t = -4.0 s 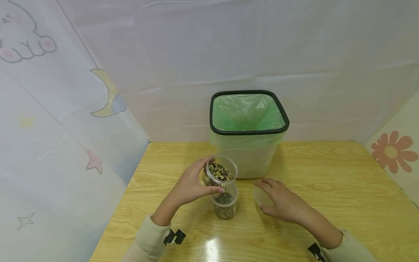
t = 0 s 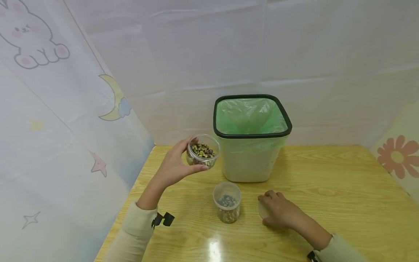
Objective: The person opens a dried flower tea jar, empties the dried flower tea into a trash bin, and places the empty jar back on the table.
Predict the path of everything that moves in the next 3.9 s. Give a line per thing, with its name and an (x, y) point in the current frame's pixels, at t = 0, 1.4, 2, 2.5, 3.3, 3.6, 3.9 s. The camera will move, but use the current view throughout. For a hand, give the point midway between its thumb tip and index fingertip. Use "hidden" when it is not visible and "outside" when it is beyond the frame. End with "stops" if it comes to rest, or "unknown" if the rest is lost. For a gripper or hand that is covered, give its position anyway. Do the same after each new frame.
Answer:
clear plastic jar of dried flower tea: (203, 151) (199, 144) (197, 138) (194, 132) (197, 128) (198, 123) (201, 121)
left hand: (206, 151) (202, 144) (201, 138) (199, 132) (201, 127) (203, 123) (207, 121)
right hand: (264, 212) (265, 214) (263, 209) (269, 192) (290, 155) (292, 145) (292, 139)

